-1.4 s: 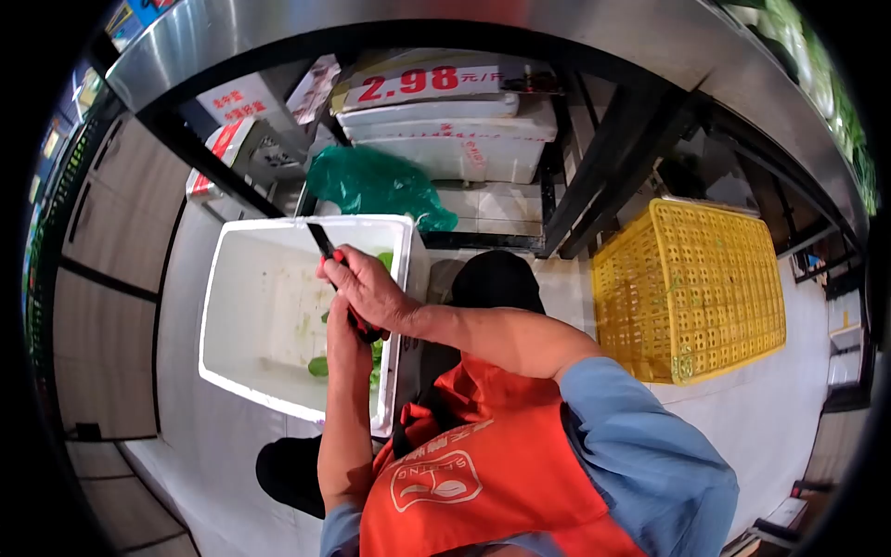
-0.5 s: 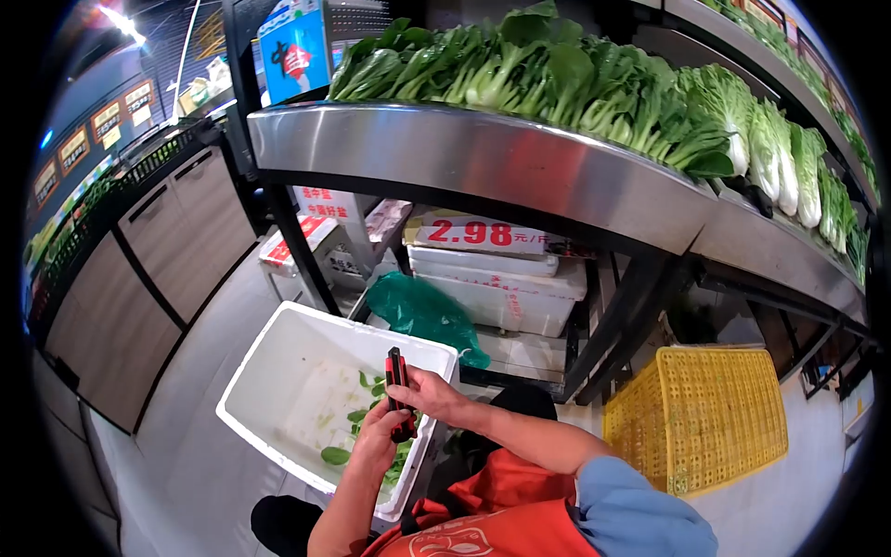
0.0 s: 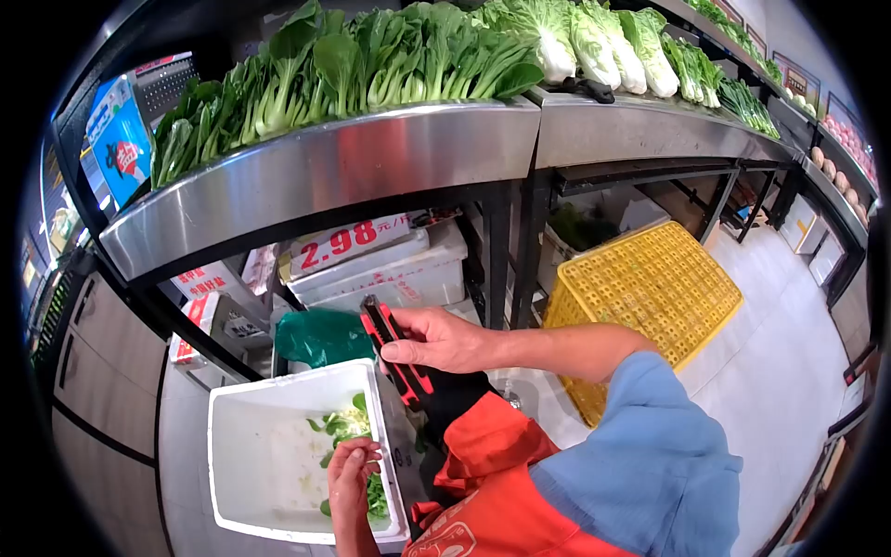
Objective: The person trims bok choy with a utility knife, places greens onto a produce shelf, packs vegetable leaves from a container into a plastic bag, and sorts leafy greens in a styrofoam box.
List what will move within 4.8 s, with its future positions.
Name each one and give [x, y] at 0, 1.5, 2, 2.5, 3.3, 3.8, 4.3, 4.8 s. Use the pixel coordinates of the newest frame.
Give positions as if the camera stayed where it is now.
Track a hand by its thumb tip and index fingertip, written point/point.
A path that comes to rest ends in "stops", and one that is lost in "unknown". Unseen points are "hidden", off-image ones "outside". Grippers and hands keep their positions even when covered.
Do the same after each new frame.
yellow plastic crate: [643, 304] [643, 304] [632, 315] [672, 345] [714, 326] stops
white styrofoam box with bok choy trimmings: [299, 453] [299, 453] [299, 453] [316, 455] [302, 452] [314, 460] [316, 451] [323, 447]
white styrofoam box with leaves and blue scraps: [592, 230] [592, 230] [592, 230] [592, 230] [597, 230] [584, 253] [592, 296] [602, 306]
left hand: [362, 453]/[368, 446] [443, 478]/[439, 475] [411, 449]/[403, 435] [403, 462]/[375, 442] [399, 464]/[378, 444] stops
right hand: [386, 356]/[380, 352] [641, 113]/[631, 112] [561, 285]/[557, 261] [638, 329]/[627, 307] [573, 260]/[579, 254] [590, 288]/[591, 272] [603, 361]/[607, 347] [616, 383]/[619, 367]

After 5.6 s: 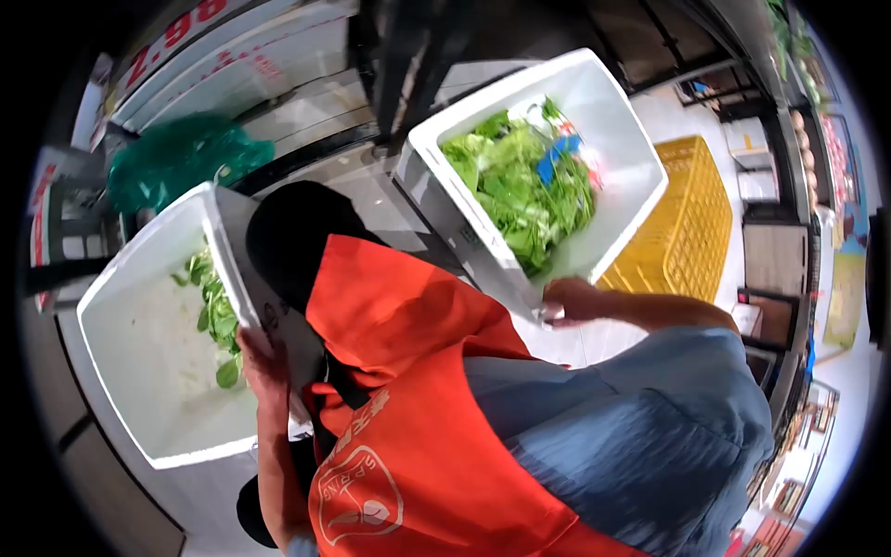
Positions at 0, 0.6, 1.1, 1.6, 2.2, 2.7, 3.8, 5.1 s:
white styrofoam box with bok choy trimmings: [188, 327] [175, 347] [175, 351] [163, 368] [173, 451] stops
white styrofoam box with leaves and blue scraps: [536, 181] [458, 196] [458, 196] [458, 196] [458, 196] [458, 196] hidden hidden
green plastic bag: [184, 157] [184, 157] [166, 181] [156, 108] [89, 371] [154, 425] [231, 495] [217, 484]
large bunch of green leaves: hidden [254, 307] [254, 307] [254, 307] [254, 307] [254, 307] [254, 307] [225, 312]
left hand: [274, 340]/[246, 324] [285, 356]/[253, 336] [284, 359]/[252, 339] [273, 352]/[232, 342] [81, 455]/[83, 447] outside/[157, 545] outside/[208, 547] [194, 548]/[192, 537]
right hand: [550, 325]/[552, 308] [199, 144]/[210, 139] [150, 183]/[154, 178] [117, 82]/[111, 97] unknown

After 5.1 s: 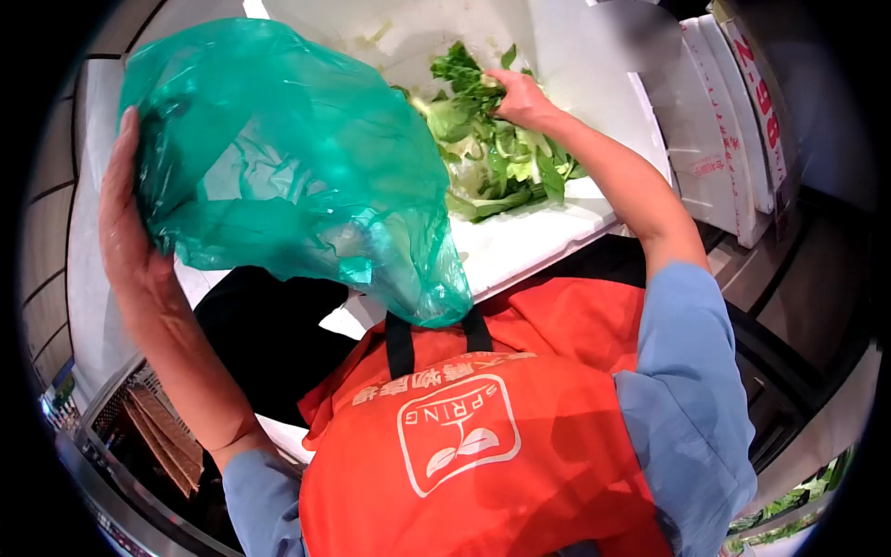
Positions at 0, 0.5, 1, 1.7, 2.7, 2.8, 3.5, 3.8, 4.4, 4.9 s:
green plastic bag: [292, 160] [294, 187] [295, 193] [166, 177] [220, 166] [205, 167] [246, 139] [246, 141] [249, 148] [244, 153]
large bunch of green leaves: [494, 125] [566, 84] [562, 89] [301, 113] [244, 174] [221, 182] [282, 138] [277, 141] [278, 148] [270, 156]
handful of bok choy leaves: hidden hidden hidden hidden [453, 224] [453, 224] [506, 175] [506, 177] [458, 195] [452, 196]
left hand: [128, 132]/[149, 111] [144, 90]/[180, 79] [168, 71]/[201, 47] [299, 95]/[318, 56] [114, 103]/[145, 84] [118, 117]/[144, 101] [158, 119]/[162, 98] [155, 130]/[159, 107] [153, 134]/[155, 110] [180, 111]/[168, 108]
right hand: [486, 111]/[483, 76] [560, 72]/[561, 28] [572, 103]/[545, 62] [272, 121]/[259, 98] [225, 116]/[218, 109] [310, 61]/[304, 69] [527, 188]/[526, 131] [535, 185]/[528, 147] [480, 225]/[478, 176] [476, 206]/[464, 190]

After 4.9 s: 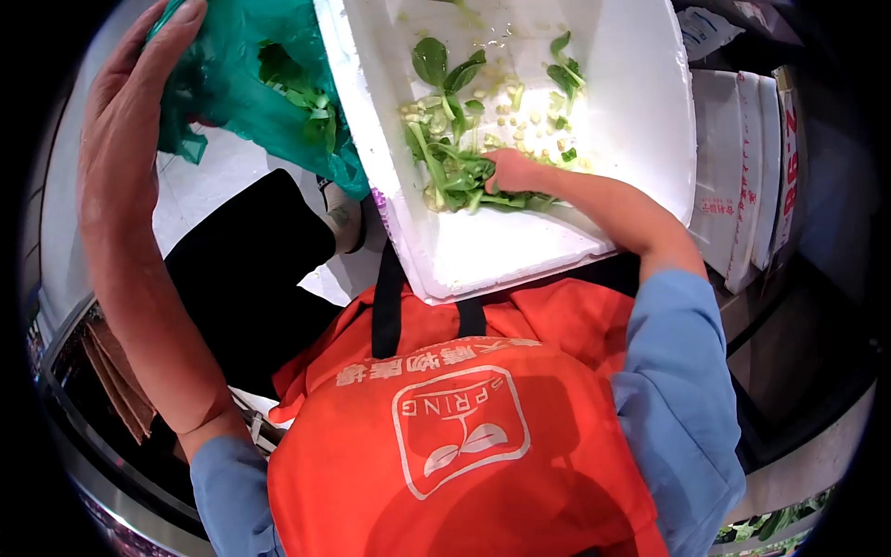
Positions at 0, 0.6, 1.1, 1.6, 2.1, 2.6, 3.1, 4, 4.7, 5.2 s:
green plastic bag: [262, 84] [226, 125] [204, 121] [213, 113] [250, 92] [266, 90] [275, 94] [272, 109] [236, 136] [215, 166]
large bunch of green leaves: [299, 95] [261, 146] hidden hidden hidden hidden hidden hidden hidden hidden
handful of bok choy leaves: [466, 170] [557, 90] [324, 88] [253, 110] [234, 84] [275, 74] [287, 81] [285, 102] [180, 180] hidden
handful of leaves and stem scraps: hidden [418, 132] [418, 132] [418, 132] [418, 132] [421, 106] [435, 137] [461, 158] [394, 69] [124, 191]
left hand: [190, 14]/[175, 12] [173, 18]/[196, 13] [168, 14]/outside [136, 47]/[156, 29] [173, 54]/[171, 48] [203, 51]/[200, 45] [212, 51]/[210, 47] [205, 63]/[204, 51] [181, 68]/[183, 59] [165, 52]/[167, 54]
right hand: [490, 188]/[481, 166] [547, 83]/[526, 64] [229, 90]/[237, 82] [194, 138]/[187, 118] outside [436, 104]/[434, 82] [439, 167]/[424, 142] [486, 179]/[477, 169] [555, 80]/[520, 44] [222, 104]/[232, 101]

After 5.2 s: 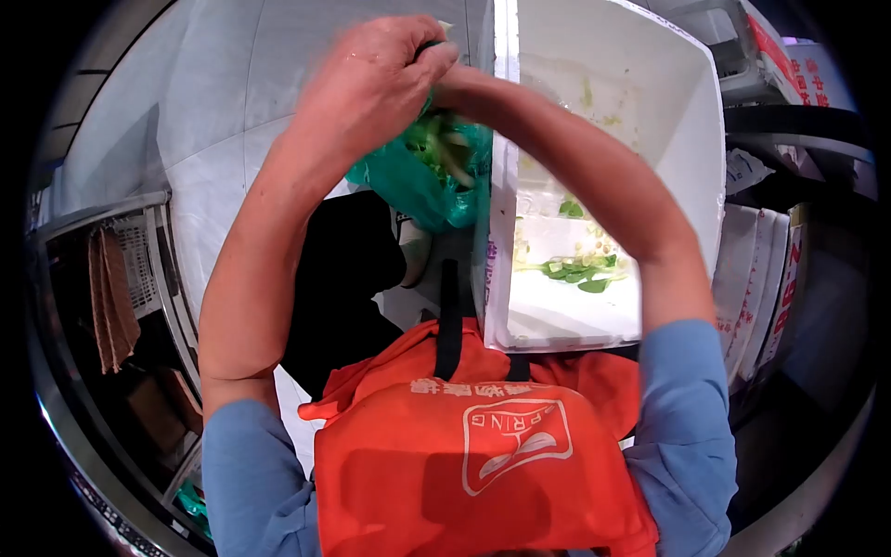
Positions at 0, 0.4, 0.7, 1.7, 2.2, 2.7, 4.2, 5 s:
green plastic bag: [429, 167] [430, 120] [436, 133] [430, 138] [429, 139] [431, 140] [443, 129] [425, 99]
handful of leaves and stem scraps: [443, 142] [433, 118] [458, 135] [457, 145] [453, 146] [450, 146] [449, 136] hidden
small bunch of green leaves: [578, 272] [578, 272] [578, 272] [568, 271] [563, 270] [567, 251] [557, 228] [391, 124]
left hand: [446, 46]/[425, 44] [408, 25]/[403, 38] [397, 39]/[385, 53] [419, 57]/[404, 51] [424, 59]/[406, 53] [430, 62]/[409, 54] [427, 33]/[408, 38] outside/[380, 10]
right hand: [393, 109]/[395, 111] [384, 152]/[387, 143] [550, 109]/[536, 111] [608, 277]/[592, 264] [594, 281]/[585, 272] [577, 253]/[575, 249] [575, 227]/[571, 216] [375, 160]/[372, 152]

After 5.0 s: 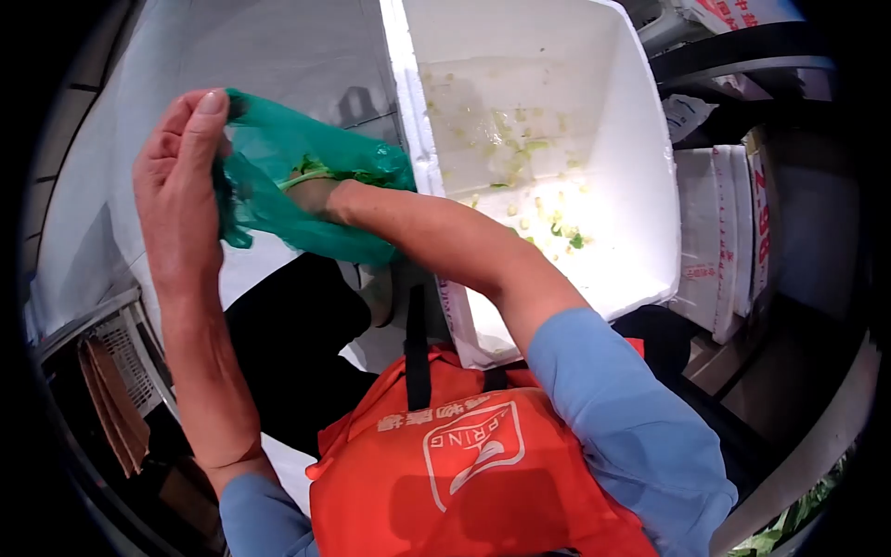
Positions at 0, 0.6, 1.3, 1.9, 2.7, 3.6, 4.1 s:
green plastic bag: [306, 174] [353, 158] [364, 174] [365, 183] [340, 187] [345, 177] [295, 201]
small bunch of green leaves: [317, 175] [371, 165] [392, 178] [393, 181] [373, 185] [369, 186] [300, 206]
left hand: [221, 86]/[239, 98] [284, 65]/[284, 81] [293, 82]/[290, 85] [308, 89]/[292, 81] [283, 97]/[266, 81] [282, 90]/[264, 78] [207, 103]/[218, 100]
right hand: [311, 217]/[307, 208] [488, 96]/[477, 103] [476, 208]/[469, 193] [577, 238]/[571, 227] [567, 249]/[569, 240] [551, 223]/[554, 223] [336, 215]/[338, 196]

